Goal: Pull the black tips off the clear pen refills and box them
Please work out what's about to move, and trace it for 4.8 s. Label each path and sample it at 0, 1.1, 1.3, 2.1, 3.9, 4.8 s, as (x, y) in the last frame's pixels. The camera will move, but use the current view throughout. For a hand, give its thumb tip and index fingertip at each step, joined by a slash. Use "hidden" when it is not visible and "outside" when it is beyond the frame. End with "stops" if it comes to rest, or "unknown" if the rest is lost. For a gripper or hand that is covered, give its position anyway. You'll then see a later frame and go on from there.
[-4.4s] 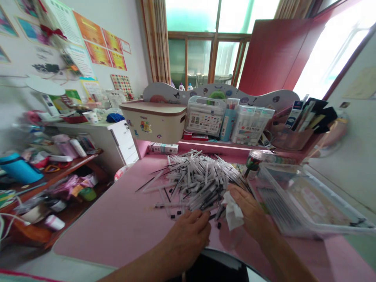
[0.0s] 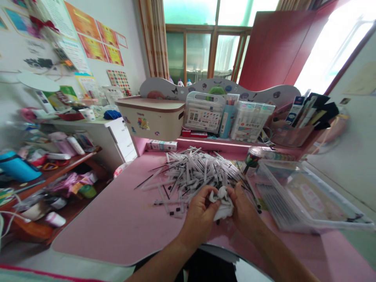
crumpled white tissue: (222, 204) (214, 197) (214, 200) (213, 203) (134, 211) (215, 208)
left hand: (221, 202)/(220, 195) (220, 206)/(214, 190) (219, 199)/(216, 197) (212, 187)/(209, 200) (145, 210)/(141, 205) (216, 193)/(215, 203)
right hand: (229, 185)/(218, 197) (216, 198)/(213, 195) (215, 196)/(215, 199) (217, 212)/(211, 205) (216, 209)/(214, 207) (212, 206)/(210, 216)

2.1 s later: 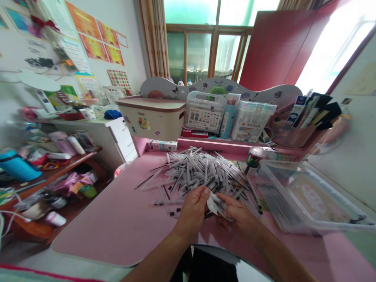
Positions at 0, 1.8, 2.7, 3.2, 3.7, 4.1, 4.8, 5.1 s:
crumpled white tissue: (214, 204) (135, 212) (216, 208) (163, 194) (123, 193) (119, 202) stops
left hand: (213, 188)/(210, 201) (145, 210)/(142, 205) (217, 194)/(216, 204) (169, 187)/(165, 188) (124, 193)/(124, 187) (165, 183)/(170, 180) (192, 200)/(196, 194) (193, 199)/(195, 198)
right hand: (218, 212)/(212, 206) (217, 209)/(215, 208) (213, 206)/(211, 217) (231, 196)/(231, 202) (236, 180)/(239, 198) (230, 189)/(226, 185) (231, 188)/(228, 186) (245, 206)/(240, 206)

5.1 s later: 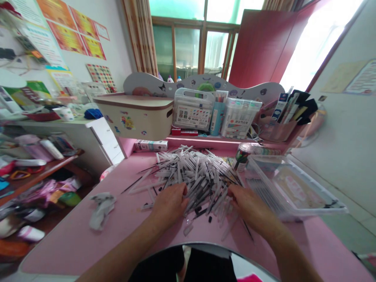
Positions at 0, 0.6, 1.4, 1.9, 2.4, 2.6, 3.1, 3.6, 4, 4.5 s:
clear plastic pen barrel: hidden hidden (200, 177) (201, 176) (201, 178) (202, 179) (192, 177) (192, 178) (200, 180) (202, 182)
thin black pen refill: hidden hidden (228, 162) (229, 164) (223, 166) (216, 171) hidden hidden hidden hidden
left hand: (184, 199)/(186, 197) (183, 196)/(186, 193) (190, 185)/(195, 180) (189, 187)/(195, 181) (189, 187)/(196, 182) (190, 187)/(197, 182) (190, 184)/(194, 177) (191, 186)/(195, 179) (194, 189)/(200, 186) (194, 190)/(201, 187)
right hand: (235, 201)/(230, 201) (237, 204)/(230, 200) (233, 159)/(240, 154) (235, 159)/(243, 156) (230, 161)/(238, 157) (225, 165)/(229, 162) (212, 196)/(210, 199) (213, 214)/(210, 218) (214, 183)/(211, 181) (214, 177)/(213, 175)

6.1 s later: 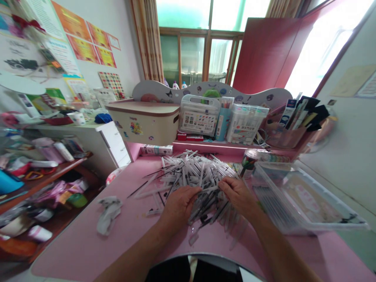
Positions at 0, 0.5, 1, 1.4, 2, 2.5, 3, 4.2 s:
clear plastic pen barrel: (206, 190) (205, 189) (205, 188) (205, 188) (205, 190) (200, 180) (182, 180) (189, 186)
left hand: (196, 195)/(204, 192) (195, 195)/(202, 191) (194, 194)/(202, 192) (195, 195)/(202, 192) (195, 194)/(202, 192) (192, 190)/(197, 186) (189, 182)/(186, 181) (194, 185)/(191, 183)
right hand: (218, 183)/(223, 193) (218, 183)/(217, 187) (217, 184)/(219, 190) (217, 184)/(219, 192) (217, 185)/(220, 193) (221, 177)/(219, 187) (217, 191)/(213, 190) (209, 187)/(211, 186)

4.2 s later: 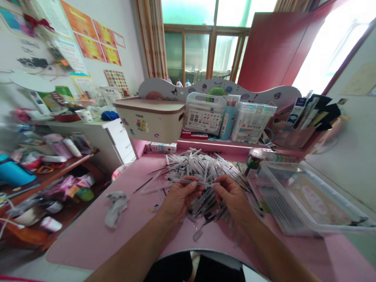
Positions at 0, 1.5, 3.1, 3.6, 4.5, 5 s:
clear plastic pen barrel: (194, 183) (196, 185) hidden hidden (299, 170) (204, 193)
left hand: (200, 183)/(196, 181) (204, 189)/(202, 188) (206, 193)/(203, 187) (206, 194)/(204, 189) (209, 197)/(208, 196) (207, 193)/(210, 189)
right hand: (213, 185)/(215, 184) (206, 192)/(205, 193) unknown

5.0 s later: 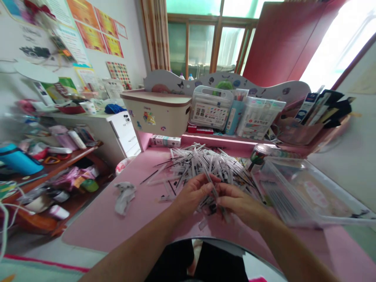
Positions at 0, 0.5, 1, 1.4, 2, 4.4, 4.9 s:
clear plastic pen barrel: (211, 185) (206, 179) (206, 177) (211, 175) (217, 180) hidden hidden
left hand: (215, 185)/(217, 181) (208, 177)/(206, 179) (207, 175)/(210, 175) (212, 182)/(217, 178) (214, 187)/(221, 184) (206, 187)/(208, 169) (203, 184)/(207, 170)
right hand: (214, 200)/(213, 198) (206, 188)/(199, 184) (229, 189)/(225, 184) (227, 182)/(226, 173) (224, 172)/(223, 177) unknown

